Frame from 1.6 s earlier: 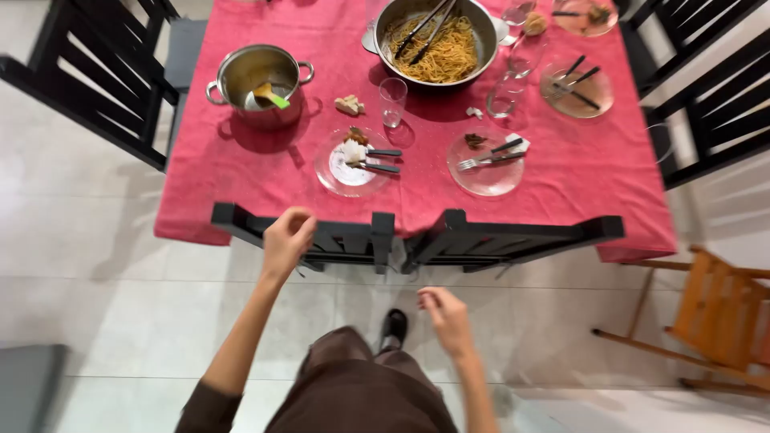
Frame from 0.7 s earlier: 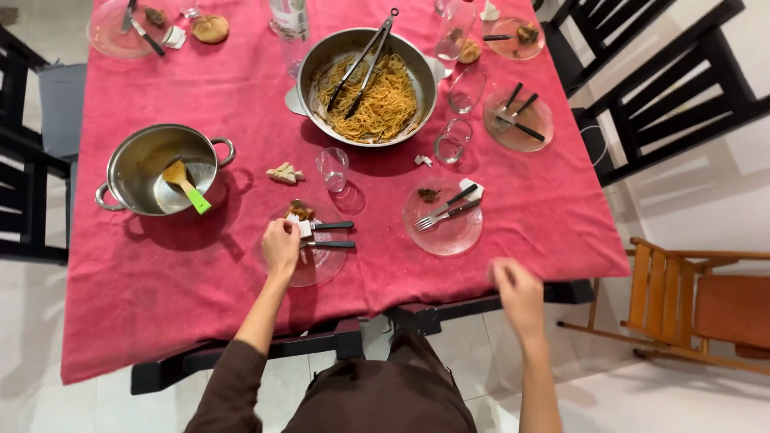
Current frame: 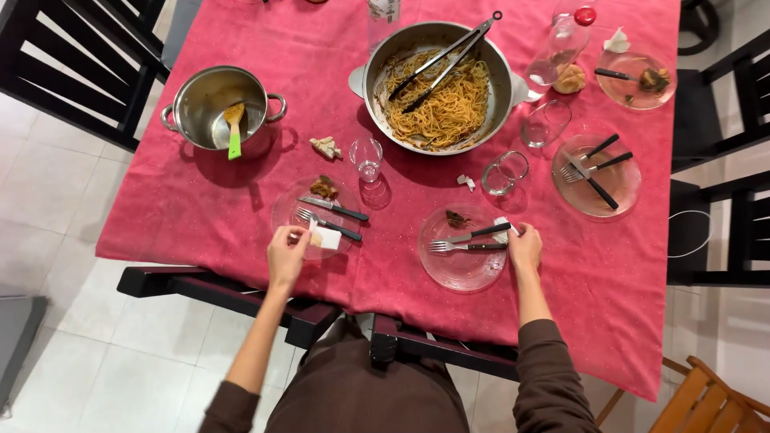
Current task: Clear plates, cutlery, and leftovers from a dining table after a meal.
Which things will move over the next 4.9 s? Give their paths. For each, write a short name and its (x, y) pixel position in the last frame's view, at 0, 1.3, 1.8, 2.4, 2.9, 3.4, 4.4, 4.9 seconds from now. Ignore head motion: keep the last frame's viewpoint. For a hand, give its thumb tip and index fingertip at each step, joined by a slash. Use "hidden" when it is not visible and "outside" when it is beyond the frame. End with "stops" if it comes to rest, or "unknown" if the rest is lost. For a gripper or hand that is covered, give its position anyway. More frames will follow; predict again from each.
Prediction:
white paper napkin wad: (322, 237) (330, 248) (352, 225) (340, 233) (262, 279) (27, 323) (57, 57) outside
folded white paper napkin: (503, 230) (436, 184) hidden hidden hidden hidden hidden hidden
left hand: (308, 235)/(305, 233) (316, 247)/(315, 246) (348, 223)/(350, 221) (345, 233)/(342, 217) (285, 280)/(289, 265) (70, 330)/(74, 313) (89, 78)/(94, 67) (286, 10)/(282, 5)
right hand: (510, 229)/(522, 222) (444, 186)/(443, 177) (364, 225)/(368, 221) (357, 234)/(359, 221) (289, 275)/(283, 263) (145, 300)/(141, 289) (273, 280)/(273, 274) unknown

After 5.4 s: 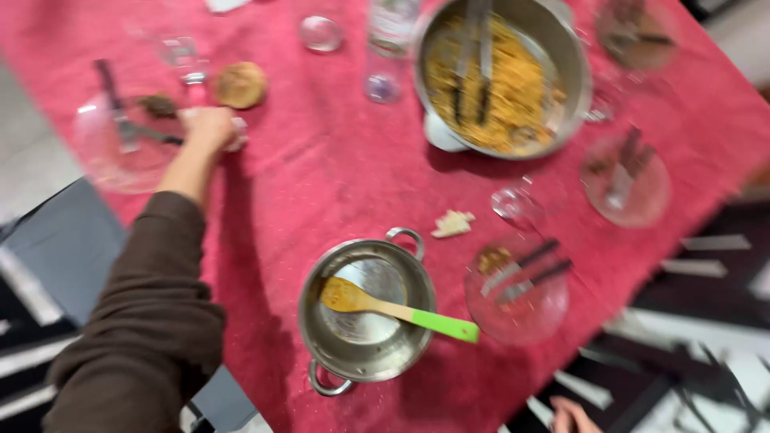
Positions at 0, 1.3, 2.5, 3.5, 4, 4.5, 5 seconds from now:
white paper napkin wad: (235, 130) (226, 130) outside outside outside outside outside
left hand: (228, 137)/(226, 137) (229, 148)/(228, 132) outside outside outside outside outside
right hand: (562, 414)/(558, 407) (563, 401)/(557, 396) outside outside outside outside outside

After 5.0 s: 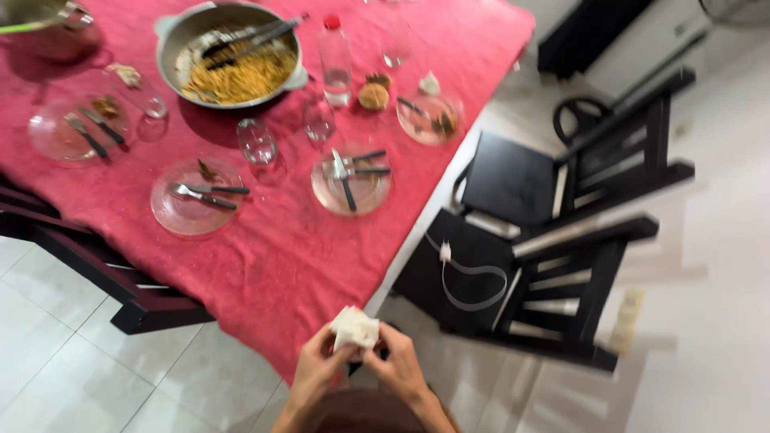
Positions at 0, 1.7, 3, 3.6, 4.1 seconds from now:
white paper napkin wad: (355, 330) hidden (383, 201) (334, 328) (229, 411)
crumpled white paper napkin: (430, 84) (432, 100) (401, 98) hidden hidden
rolled white paper napkin: outside outside (400, 88) hidden hidden
right hand: (366, 351)/(366, 333) (430, 91)/(431, 95) (410, 98)/(406, 102) (339, 318)/(332, 315) (238, 382)/(230, 391)

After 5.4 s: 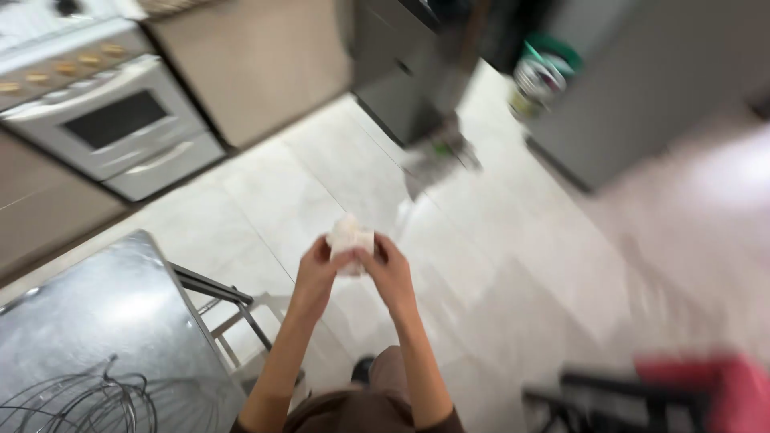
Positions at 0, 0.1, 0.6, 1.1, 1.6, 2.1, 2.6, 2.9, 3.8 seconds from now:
white paper napkin wad: (350, 245) (332, 235) (240, 173) (114, 182) outside outside outside outside outside
left hand: (349, 253)/(346, 236) (327, 229)/(322, 215) (204, 116)/(193, 117) (6, 112)/(0, 125) outside outside outside outside outside
right hand: (359, 252)/(364, 239) (334, 223)/(337, 211) (206, 106)/(202, 109) (13, 110)/(11, 118) outside outside outside outside outside

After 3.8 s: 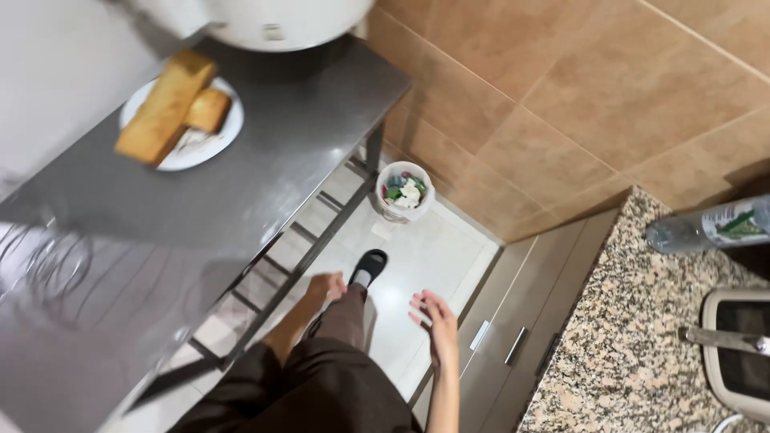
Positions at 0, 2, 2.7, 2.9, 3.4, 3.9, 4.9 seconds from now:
right hand: (430, 300)/(422, 293) outside outside outside outside outside outside

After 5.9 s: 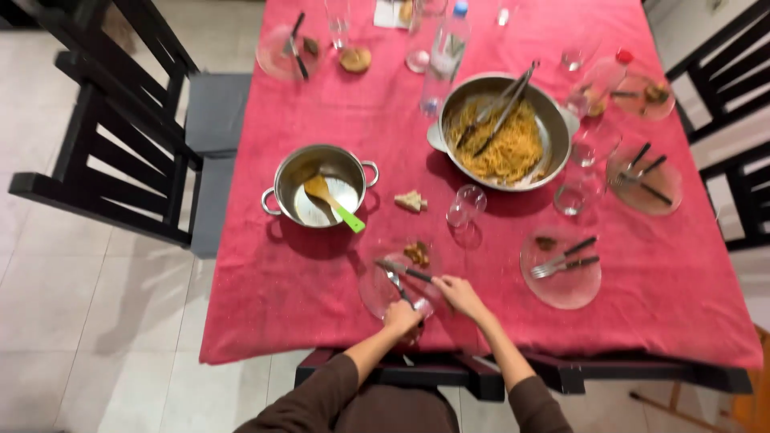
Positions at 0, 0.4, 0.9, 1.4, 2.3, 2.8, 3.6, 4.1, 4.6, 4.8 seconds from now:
black-handled table knife: (407, 269) (406, 266) (414, 278) (417, 276) (437, 291) (445, 293) (438, 290) (437, 289) (435, 288) (445, 285)
black-handled fork: (399, 289) (395, 290) (396, 278) (401, 279) (389, 274) (388, 291) (406, 292) (408, 293) (394, 285) (385, 285)
left hand: (422, 309)/(410, 314) (408, 310)/(401, 326) (397, 304)/(386, 310) (393, 290)/(390, 307) (372, 291)/(366, 293) (380, 296)/(373, 300) (384, 302)/(379, 306) (382, 300)/(374, 303) (378, 293)/(366, 293) (368, 295)/(355, 296)
right hand: (435, 280)/(438, 287) (435, 277)/(430, 283) (447, 287)/(442, 287) (444, 298)/(442, 300) (464, 307)/(454, 315) (473, 314)/(462, 322) (459, 314)/(460, 297) (463, 317)/(463, 298) (457, 318)/(457, 300) (469, 312)/(470, 298)

